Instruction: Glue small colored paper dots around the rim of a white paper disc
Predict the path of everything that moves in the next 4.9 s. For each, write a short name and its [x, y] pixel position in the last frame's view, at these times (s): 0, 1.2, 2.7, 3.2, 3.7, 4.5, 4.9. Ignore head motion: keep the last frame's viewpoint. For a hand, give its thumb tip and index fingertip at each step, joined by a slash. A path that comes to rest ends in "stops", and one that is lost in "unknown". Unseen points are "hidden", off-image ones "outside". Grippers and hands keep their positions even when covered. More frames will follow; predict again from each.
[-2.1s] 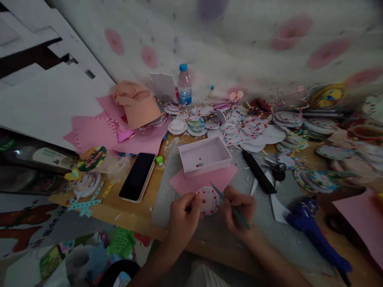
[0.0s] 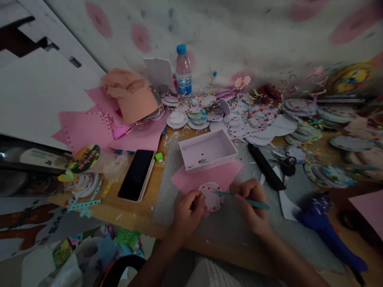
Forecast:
teal tweezers: [242, 200] [234, 193] [235, 194] [236, 194] [241, 162] [245, 182] [262, 171]
shallow white box of colored dots: [208, 151] [208, 151] [208, 151] [208, 151] [208, 151] [214, 159] [213, 158]
left hand: [202, 197]/[204, 200] [201, 196]/[203, 201] [202, 197]/[204, 201] [202, 197]/[204, 201] [189, 187]/[190, 191] [191, 180]/[186, 189] [191, 178]/[185, 188]
right hand: [237, 193]/[245, 199] [222, 194]/[217, 191] [222, 196]/[217, 193] [226, 195]/[220, 192] [232, 161]/[228, 156] [236, 181]/[231, 178] [252, 168]/[247, 165]

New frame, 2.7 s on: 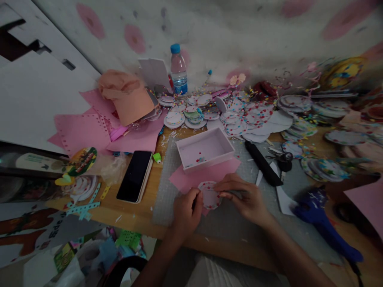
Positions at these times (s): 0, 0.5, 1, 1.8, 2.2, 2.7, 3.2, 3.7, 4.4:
teal tweezers: [232, 191] [233, 191] [237, 160] [242, 180] [258, 168] [230, 168] [232, 172] [227, 172] [242, 172]
shallow white box of colored dots: [205, 149] [205, 149] [205, 149] [211, 158] [210, 157] [209, 155] [210, 156] [210, 156] [207, 150]
left hand: [201, 195]/[202, 200] [201, 196]/[202, 200] [187, 186]/[188, 190] [189, 179]/[185, 188] [189, 178]/[183, 187] [190, 178]/[183, 187] [190, 178]/[185, 188] [190, 178]/[185, 188] [187, 167]/[183, 179]
right hand: [220, 194]/[214, 191] [223, 193]/[217, 190] [229, 159]/[225, 154] [234, 179]/[229, 176] [248, 165]/[244, 162] [221, 167]/[225, 169] [220, 167]/[222, 169] [217, 168]/[218, 173] [234, 167]/[243, 172]

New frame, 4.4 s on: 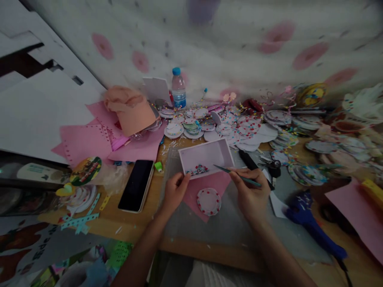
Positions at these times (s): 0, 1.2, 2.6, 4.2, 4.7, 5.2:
blue hot glue gun: [307, 218] [307, 218] [307, 218] hidden [242, 204] [242, 204]
teal tweezers: [239, 177] [240, 219] [207, 226] [186, 225] stops
left hand: [189, 174]/[184, 186] [201, 211]/[203, 211] [205, 207]/[213, 224] [199, 208]/[192, 220] stops
right hand: [232, 173]/[240, 177] [232, 217]/[244, 223] [214, 242]/[213, 246] unknown

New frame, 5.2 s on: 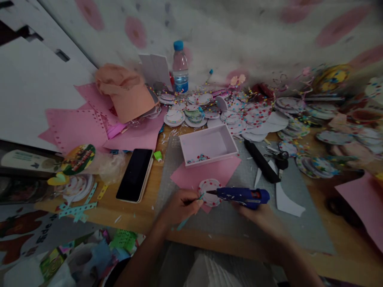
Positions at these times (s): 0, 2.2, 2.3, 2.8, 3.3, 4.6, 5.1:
blue hot glue gun: [247, 196] [310, 209] stops
teal tweezers: [186, 218] [196, 216] [203, 218] [229, 207] [236, 194] [236, 194] [234, 192]
left hand: [201, 201]/[192, 214] [202, 191]/[201, 208] [206, 191]/[208, 208] [207, 187]/[212, 204] [201, 194]/[201, 196] [203, 195]/[204, 198] [203, 195]/[204, 198]
right hand: [235, 202]/[238, 207] [290, 220]/[305, 213] [262, 225]/[271, 221] [225, 197]/[230, 211] [230, 186]/[238, 194] [229, 186]/[238, 192] [227, 185]/[235, 190]

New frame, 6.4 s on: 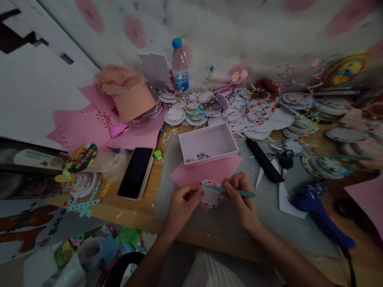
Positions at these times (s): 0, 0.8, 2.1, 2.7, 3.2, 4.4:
teal tweezers: [230, 191] [228, 191] [253, 167] [239, 179] [240, 171] [222, 164]
shallow white box of colored dots: [208, 144] [208, 144] [208, 144] [211, 152] stops
left hand: [203, 190]/[203, 194] [204, 186]/[204, 194] [197, 183]/[199, 195] [191, 177]/[194, 170] stops
right hand: [228, 183]/[234, 190] [230, 183]/[233, 189] [250, 165]/[247, 160] [233, 181]/[226, 169] [226, 169]/[225, 158] [214, 163]/[212, 162]

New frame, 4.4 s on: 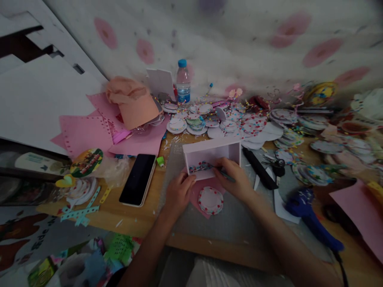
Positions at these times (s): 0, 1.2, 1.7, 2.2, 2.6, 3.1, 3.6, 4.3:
teal tweezers: [223, 171] [256, 198] [259, 233] outside outside [282, 269] [261, 217] [254, 230]
left hand: [193, 182]/[197, 178] [192, 190]/[195, 184] [212, 211]/[215, 209] [207, 260]/[209, 261] [208, 269]/[206, 267] [183, 214]/[185, 218] [202, 187]/[200, 188] [212, 208]/[215, 211]
right hand: [216, 170]/[214, 169] [242, 187]/[249, 188] [240, 220]/[248, 224] outside outside [263, 248]/[257, 245] [246, 207]/[249, 206] [239, 221]/[248, 213]

